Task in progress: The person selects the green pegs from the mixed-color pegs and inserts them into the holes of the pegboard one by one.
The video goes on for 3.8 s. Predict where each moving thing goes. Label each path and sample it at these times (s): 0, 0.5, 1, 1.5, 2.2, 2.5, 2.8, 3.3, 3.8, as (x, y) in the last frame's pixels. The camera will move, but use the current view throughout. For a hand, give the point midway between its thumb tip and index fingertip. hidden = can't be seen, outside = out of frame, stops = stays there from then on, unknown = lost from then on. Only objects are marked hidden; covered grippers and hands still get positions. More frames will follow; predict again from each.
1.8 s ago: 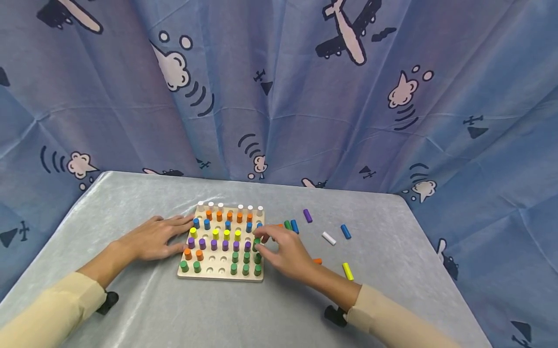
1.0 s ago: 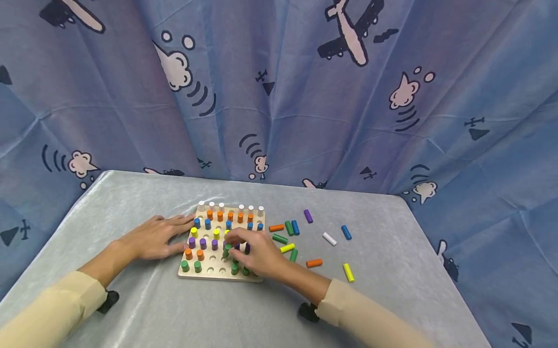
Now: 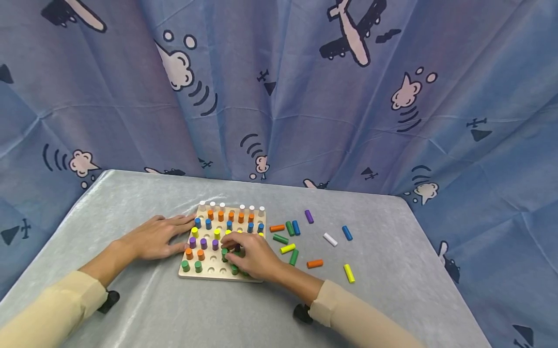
right hand: (232, 250) (231, 252) (261, 239) (293, 225) (298, 228) (298, 228) (299, 227) (303, 221) (298, 219)

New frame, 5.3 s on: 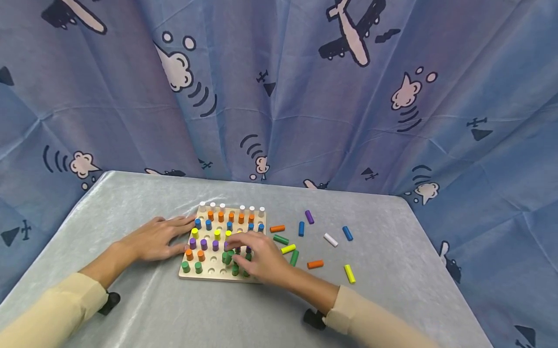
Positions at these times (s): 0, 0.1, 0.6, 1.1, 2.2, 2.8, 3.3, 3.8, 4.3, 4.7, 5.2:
green peg: (229, 257) (227, 260) (224, 268) stops
green peg: (281, 240) (281, 240) (281, 240) (281, 240) (281, 240) (280, 239) (282, 238) (288, 239) (286, 238) (282, 235) (272, 227)
right hand: (238, 249) (236, 252) (230, 261) (233, 258) (292, 236) (293, 236) (296, 230) (295, 226) (290, 227) (288, 224) (277, 218)

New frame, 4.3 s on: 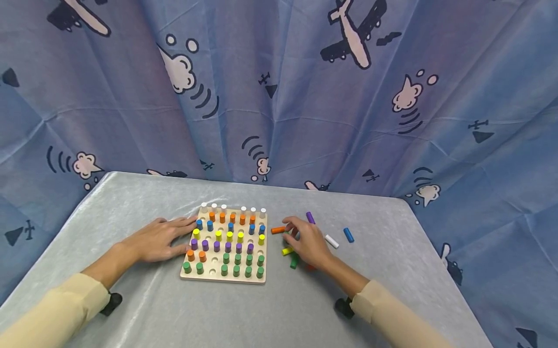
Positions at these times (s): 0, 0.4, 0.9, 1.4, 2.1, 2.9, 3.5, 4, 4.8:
green peg: (287, 239) (284, 236) (274, 229) (252, 229) (222, 245) (215, 256) stops
right hand: (292, 228) (289, 225) (278, 219) (257, 220) (227, 235) (219, 247) (222, 244) (269, 235) (303, 249)

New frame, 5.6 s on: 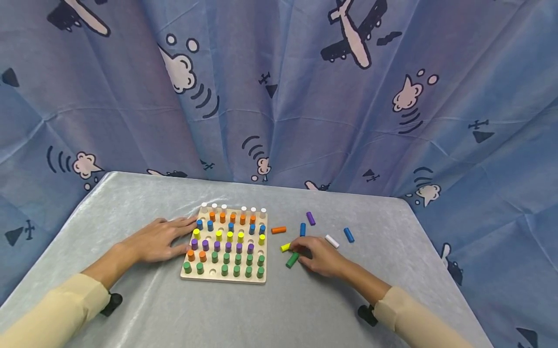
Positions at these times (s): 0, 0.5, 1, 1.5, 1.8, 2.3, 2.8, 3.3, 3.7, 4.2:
green peg: (293, 260) (290, 261) (286, 261) (281, 263) (277, 257) (260, 243) (241, 247) (223, 255) (214, 262) (211, 266)
right hand: (302, 255) (302, 257) (296, 256) (289, 258) (285, 251) (269, 237) (250, 242) (231, 249) (224, 255) (219, 259)

